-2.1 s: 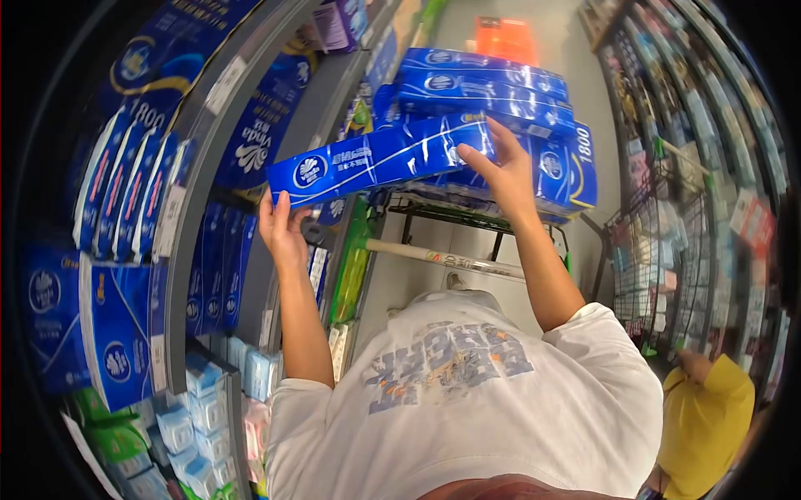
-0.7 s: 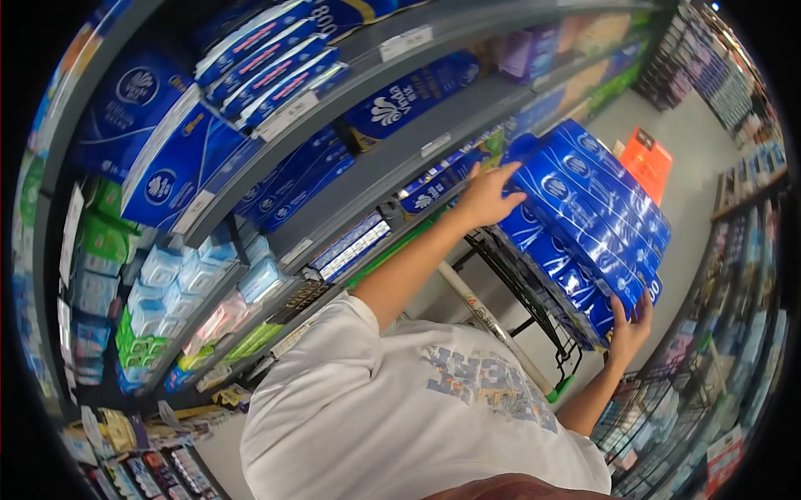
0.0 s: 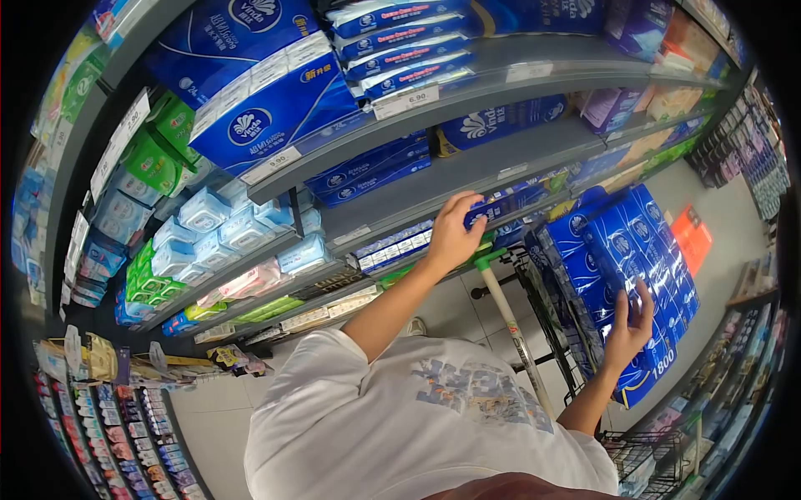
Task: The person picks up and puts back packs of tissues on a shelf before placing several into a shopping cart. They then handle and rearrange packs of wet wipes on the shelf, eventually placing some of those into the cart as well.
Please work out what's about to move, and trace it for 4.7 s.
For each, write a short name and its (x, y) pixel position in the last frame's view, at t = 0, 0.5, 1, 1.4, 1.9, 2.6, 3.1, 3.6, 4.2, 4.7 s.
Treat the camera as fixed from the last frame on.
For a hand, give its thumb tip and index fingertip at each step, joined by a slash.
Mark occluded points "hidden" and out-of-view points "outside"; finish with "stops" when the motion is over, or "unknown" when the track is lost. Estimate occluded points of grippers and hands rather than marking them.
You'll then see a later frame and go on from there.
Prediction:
flat cartoon-print wet wipes pack: (390, 15) (390, 15) (390, 15) (390, 15) (390, 15) (410, 4) (558, 45) (658, 216) (676, 269) (671, 255)
left hand: (485, 221)/(480, 199) (413, 227)/(411, 210) (396, 246)/(398, 242) (375, 245)/(376, 243) (332, 97)/(335, 84) (362, 28)/outside (500, 52)/(527, 18) (623, 221)/(642, 205) (660, 260)/(675, 255) (636, 222)/(647, 213)
right hand: (623, 295)/(638, 282) (520, 267)/(528, 248) (476, 281)/(481, 259) (453, 254)/(458, 233) (428, 26)/outside (427, 12)/outside (653, 62)/(641, 53) (690, 257)/(692, 249) (677, 304)/(686, 300) (678, 275)/(686, 269)

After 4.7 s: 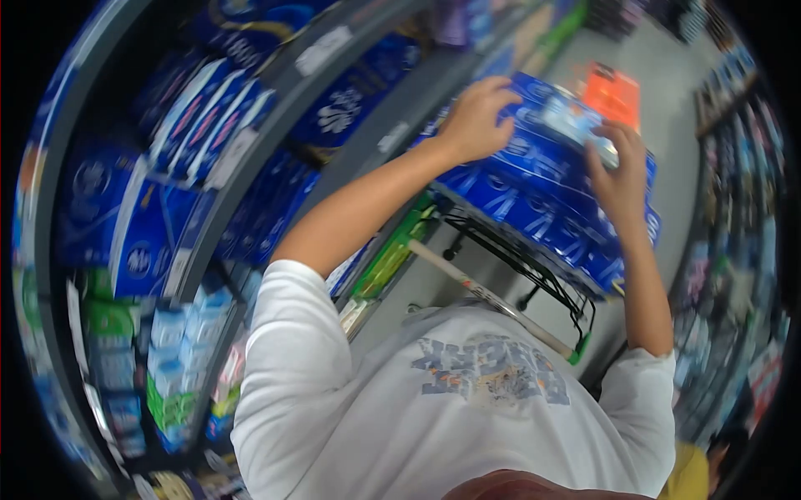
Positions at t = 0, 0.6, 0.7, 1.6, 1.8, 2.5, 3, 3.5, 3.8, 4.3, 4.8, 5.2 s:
flat cartoon-print wet wipes pack: hidden hidden hidden (181, 72) (197, 58) (539, 170) (588, 186) (581, 178) (573, 174) stops
left hand: (508, 117)/(516, 101) (169, 94)/(158, 74) (156, 99)/(149, 88) (144, 97)/(148, 83) (168, 96)/(166, 76) (500, 211)/(518, 184) (550, 221)/(568, 202) (528, 210)/(559, 192) (419, 181)/(434, 156) (170, 123)/(161, 102) (178, 156)/(165, 126) (176, 153)/(164, 127)
right hand: (592, 144)/(599, 132) (252, 58)/(258, 36) (218, 53)/(224, 32) (183, 71)/(193, 43) (210, 64)/(226, 22) (544, 241)/(576, 212) (581, 249)/(614, 225) (578, 239)/(610, 215) (577, 237)/(597, 214) (277, 106)/(282, 75) (202, 114)/(201, 68) (201, 111)/(201, 76)

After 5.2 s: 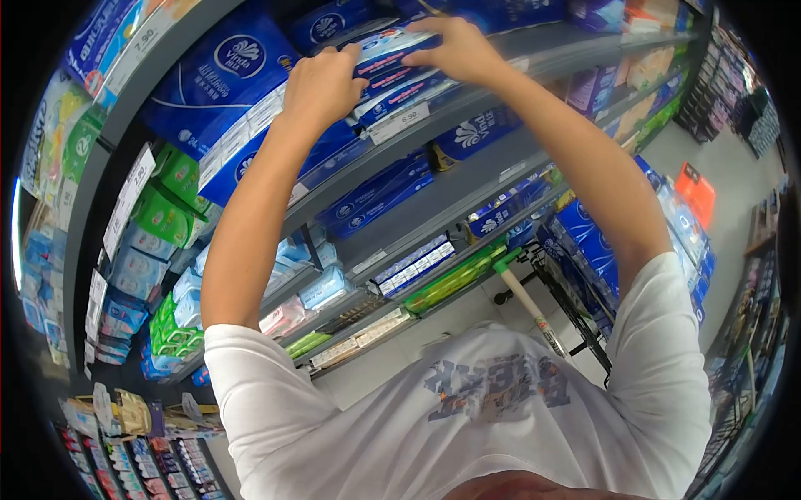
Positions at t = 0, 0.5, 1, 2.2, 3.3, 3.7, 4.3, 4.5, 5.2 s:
flat cartoon-print wet wipes pack: (394, 52) (522, 58) (693, 197) (693, 224) stops
flat cartoon-print wet wipes pack: hidden hidden hidden hidden (379, 39) (392, 35) (506, 50) (594, 122) (678, 267)
left hand: (359, 84)/(354, 53) (453, 69)/(481, 38) (665, 184)/(688, 174) (596, 138)/(613, 129) (349, 63)/(343, 57) (354, 55)/(355, 44) (456, 67)/(491, 39) (552, 126)/(593, 110) (657, 259)/(685, 259)
right hand: (406, 62)/(412, 32) (543, 89)/(556, 63) (700, 232)/(713, 220) (684, 202)/(691, 189) (389, 40)/(384, 18) (405, 36)/(403, 16) (554, 83)/(562, 57) (633, 166)/(645, 143) (686, 314)/(703, 303)

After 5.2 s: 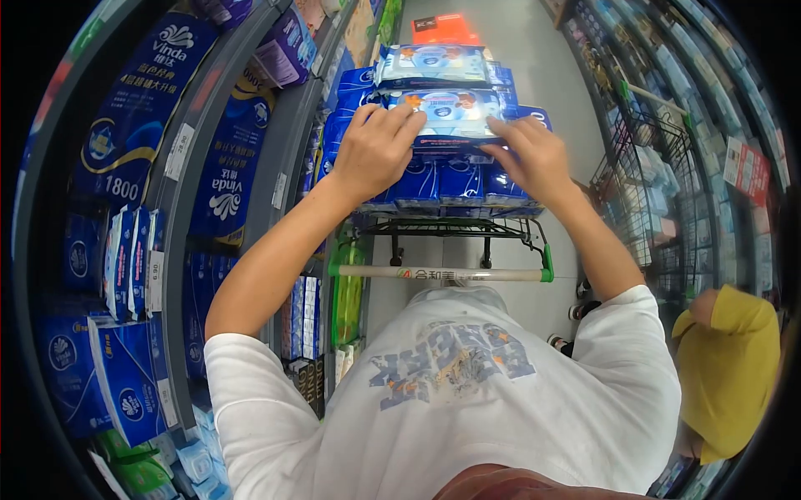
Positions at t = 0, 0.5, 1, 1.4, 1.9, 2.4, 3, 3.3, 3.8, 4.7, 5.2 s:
flat cartoon-print wet wipes pack: (447, 119) (428, 117) (402, 452) stops
shopping cart with green-tipped handle: (444, 227) (444, 227) (444, 227) (437, 227) (425, 215) (417, 253) (409, 313) (410, 350) (412, 401) (385, 469) (355, 493)
left hand: (406, 144)/(424, 115) (402, 148)/(411, 119) (377, 233)/(371, 233) (372, 403)/(371, 406) (352, 391)/(348, 389) (348, 378)/(347, 375) (350, 414)/(350, 413) (365, 446)/(364, 444) (371, 466)/(370, 465) (358, 484)/(358, 482) (343, 475)/(344, 475)
right hand: (489, 149)/(493, 123) (474, 145)/(483, 121) (401, 245)/(407, 245) (398, 274)/(410, 272) (402, 279)/(412, 268) (389, 294)/(399, 283) (386, 348)/(396, 340) (387, 378)/(396, 369) (392, 417)/(398, 408) (390, 450)/(396, 445) (381, 465)/(381, 451)

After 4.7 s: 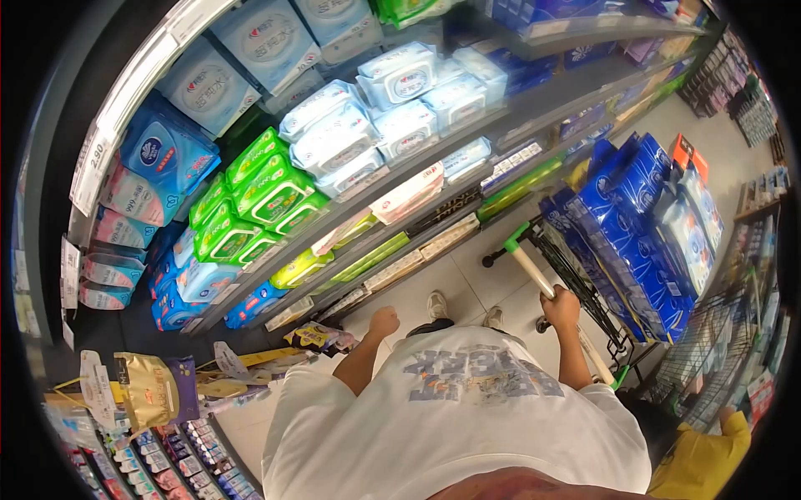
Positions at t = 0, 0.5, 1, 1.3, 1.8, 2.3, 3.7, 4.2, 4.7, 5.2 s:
light blue lidded wet wipes pack: (400, 75) (400, 75) (400, 75) (403, 72) (436, 74) (620, 120) (662, 151) stops
light blue lidded wet wipes pack: (335, 140) (335, 140) (335, 140) (335, 140) (335, 140) (335, 140) (335, 140) (337, 137) (336, 139) (422, 141)
left hand: (394, 320)/(394, 319) (400, 295)/(401, 296) (407, 99)/(407, 88) (396, 86)/(378, 65) (433, 100)/(423, 65) (618, 139)/(605, 103) (601, 142)/(599, 129) (336, 164)/(308, 130) (325, 170)/(305, 138) (411, 172)/(389, 132)
right hand: (544, 294)/(552, 295) (537, 297)/(554, 283) (439, 84)/(442, 43) (425, 86)/(410, 38) (461, 88)/(460, 52) (634, 140)/(627, 101) (624, 118)/(621, 98) (403, 131)/(380, 93) (366, 139)/(342, 109) (460, 152)/(443, 108)

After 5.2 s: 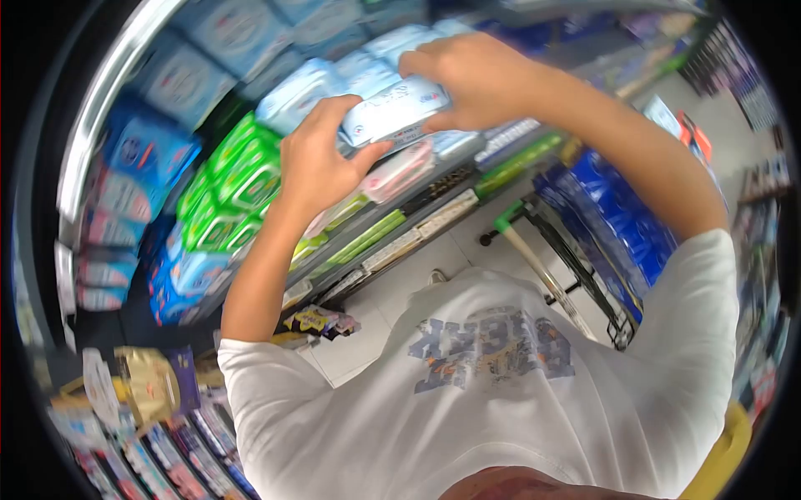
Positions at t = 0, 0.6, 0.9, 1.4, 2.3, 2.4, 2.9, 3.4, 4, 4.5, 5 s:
light blue lidded wet wipes pack: (394, 111) (629, 142) (647, 166) stops
light blue lidded wet wipes pack: (298, 95) (298, 95) (298, 95) (298, 95) (298, 95) (298, 95) (309, 95) (302, 98) (499, 91) (747, 264) (737, 271)
left hand: (383, 143)/(358, 103) (630, 142)/(606, 128) (649, 162)/(631, 157) (632, 185)/(623, 158) (446, 91)/(444, 75) (397, 86)/(393, 71) (288, 120)/(263, 91) (289, 121)/(269, 95) (488, 118)/(479, 65) (741, 271)/(740, 226) (723, 289)/(737, 257)
right hand: (436, 119)/(414, 75) (640, 131)/(640, 110) (656, 153)/(663, 130) (651, 180)/(656, 139) (638, 170)/(638, 121) (612, 154)/(606, 104) (366, 102)/(330, 69) (323, 93)/(300, 74) (551, 114)/(549, 74) (764, 266)/(775, 235) (748, 264)/(748, 245)

